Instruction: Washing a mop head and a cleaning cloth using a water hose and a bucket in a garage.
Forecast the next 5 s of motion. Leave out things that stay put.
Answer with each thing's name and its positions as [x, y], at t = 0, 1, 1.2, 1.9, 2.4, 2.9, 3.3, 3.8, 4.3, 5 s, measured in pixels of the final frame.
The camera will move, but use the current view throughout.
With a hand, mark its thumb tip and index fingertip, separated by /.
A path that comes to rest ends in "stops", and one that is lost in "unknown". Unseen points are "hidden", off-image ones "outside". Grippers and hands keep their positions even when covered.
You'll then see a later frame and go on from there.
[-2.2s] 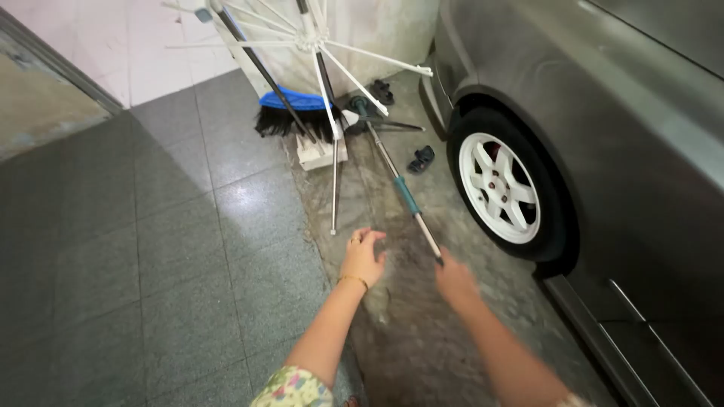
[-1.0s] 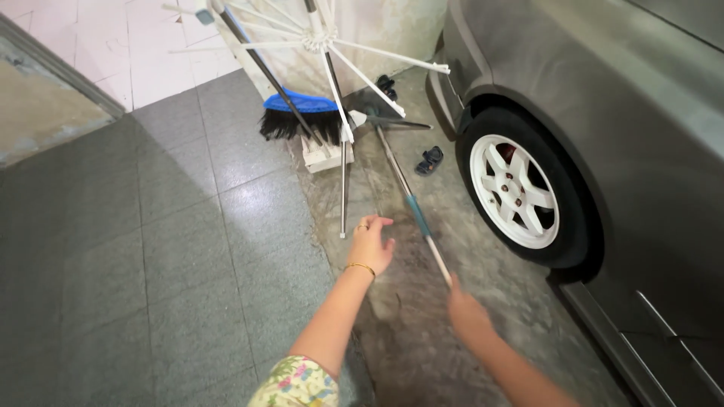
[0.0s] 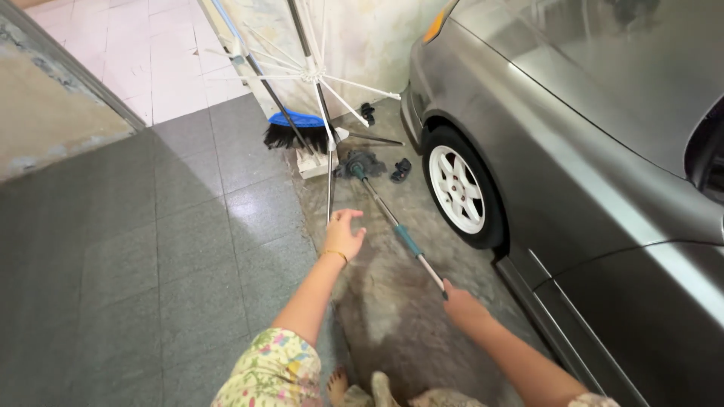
mop with steel and teal handle: [398, 228] [401, 243] [449, 262] [422, 252] [407, 252] [384, 242] [394, 266] [381, 190] [386, 164] [391, 216]
left hand: [365, 230]/[361, 213] [366, 224]/[363, 205] [372, 219]/[368, 200] [396, 222]/[393, 202] [399, 256]/[397, 237] [399, 266]/[387, 237] [428, 270]/[406, 282] [420, 215]/[403, 221] [422, 183]/[407, 190] [441, 210]/[434, 224]
right hand: [446, 303]/[446, 281] [459, 298]/[457, 281] [547, 344]/[536, 317] [492, 303]/[490, 286] [460, 302]/[462, 283] [391, 264]/[399, 260] [388, 314]/[398, 324] [384, 241]/[398, 245] [389, 195]/[394, 201] [441, 217]/[459, 233]

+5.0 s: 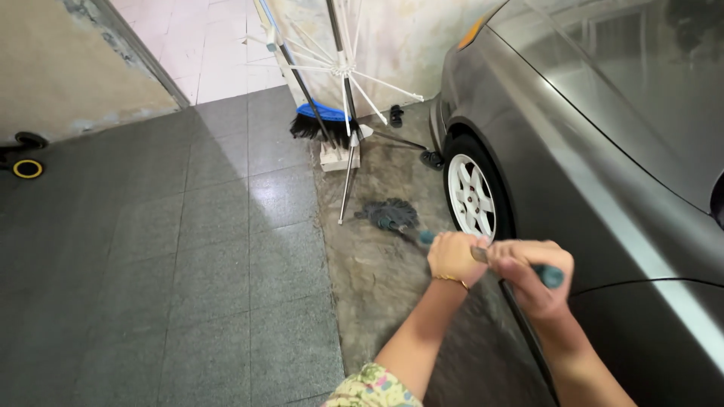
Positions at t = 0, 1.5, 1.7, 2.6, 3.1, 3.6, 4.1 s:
mop with steel and teal handle: [431, 239] [464, 243] [470, 246] [512, 325] [501, 321] [417, 349] [562, 337]
left hand: [487, 237]/[476, 250] [495, 240]/[476, 245] [496, 246]/[478, 247] [518, 327]/[518, 318] [518, 316]/[514, 311] [433, 338]/[427, 332] [568, 317]/[562, 319]
right hand: [503, 259]/[522, 280] [502, 280]/[515, 284] [514, 258]/[538, 284] outside [708, 357]/outside [544, 327]/[561, 396] [657, 380]/outside

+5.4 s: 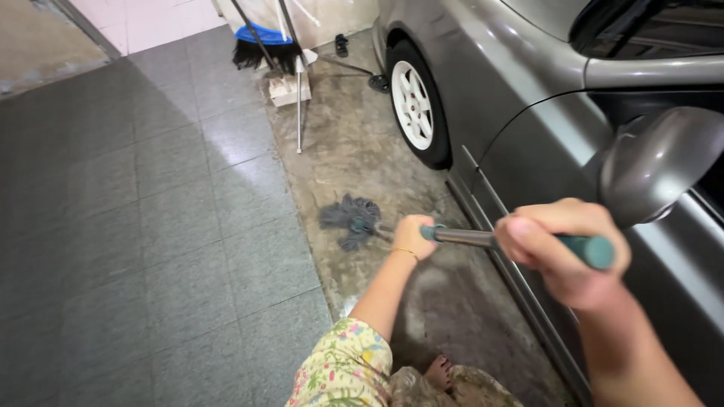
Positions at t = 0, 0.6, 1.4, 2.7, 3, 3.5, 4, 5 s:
mop with steel and teal handle: [428, 232] [531, 240] [532, 257] [441, 181] [460, 198] [444, 143] [488, 170] [497, 224]
left hand: [436, 235]/[432, 234] [542, 249]/[537, 251] [536, 263]/[532, 263] [412, 217]/[390, 191] [409, 213]/[387, 190] [390, 238]/[370, 217] [449, 223]/[435, 203] [504, 234]/[498, 230]
right hand: [521, 223]/[531, 258] [711, 217]/outside [720, 228]/outside [485, 203]/[499, 217] [511, 234]/[540, 246] [470, 169]/[481, 181] [543, 205]/[564, 222] [669, 214]/[688, 233]

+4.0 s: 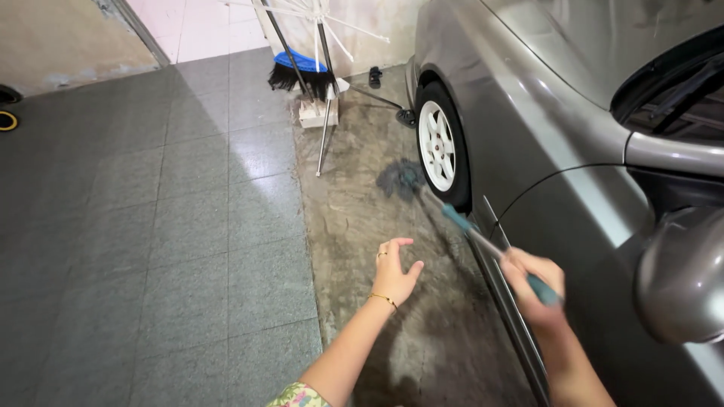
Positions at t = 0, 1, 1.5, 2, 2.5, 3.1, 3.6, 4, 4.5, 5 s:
mop with steel and teal handle: [456, 218] [458, 274] [414, 289] [478, 313] [489, 367] [553, 366] outside outside outside outside
left hand: [419, 264]/[408, 241] [475, 284]/[471, 278] [434, 294]/[432, 292] [505, 313]/[496, 304] [495, 362]/[486, 362] [562, 373]/[555, 364] outside outside outside outside
right hand: [504, 264]/[523, 285] [601, 302]/[623, 326] [512, 310]/[547, 343] [474, 348]/[491, 383] outside outside outside outside outside outside

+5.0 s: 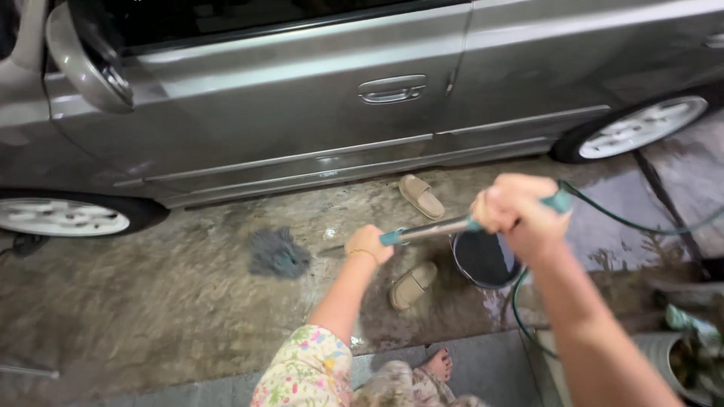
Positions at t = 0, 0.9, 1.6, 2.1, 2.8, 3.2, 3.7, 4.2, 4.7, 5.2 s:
mop with steel and teal handle: [390, 239] [467, 266] [588, 321] [556, 332] [599, 328] [582, 298] [567, 273] [627, 269] [613, 289] [631, 314]
left hand: [388, 245]/[385, 245] [469, 262]/[464, 259] [576, 307]/[567, 303] [533, 326]/[523, 317] [587, 320]/[577, 311] [564, 300]/[552, 290] [559, 281]/[539, 275] [606, 286]/[588, 273] [657, 323]/[663, 306] [690, 357]/[694, 333]
right hand: [498, 194]/[515, 220] [575, 284]/[610, 316] outside outside outside outside outside outside outside outside

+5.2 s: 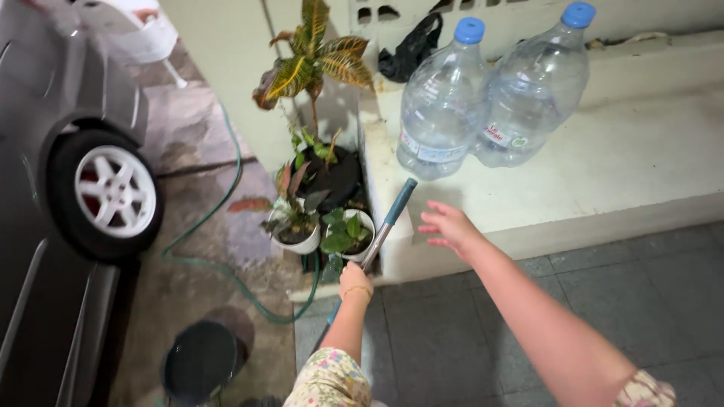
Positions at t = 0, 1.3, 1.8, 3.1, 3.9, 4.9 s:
mop with steel and teal handle: [339, 303] hidden hidden hidden hidden outside
left hand: [370, 275]/[355, 266] outside outside outside outside outside
right hand: [423, 214]/[426, 202] outside outside outside outside outside

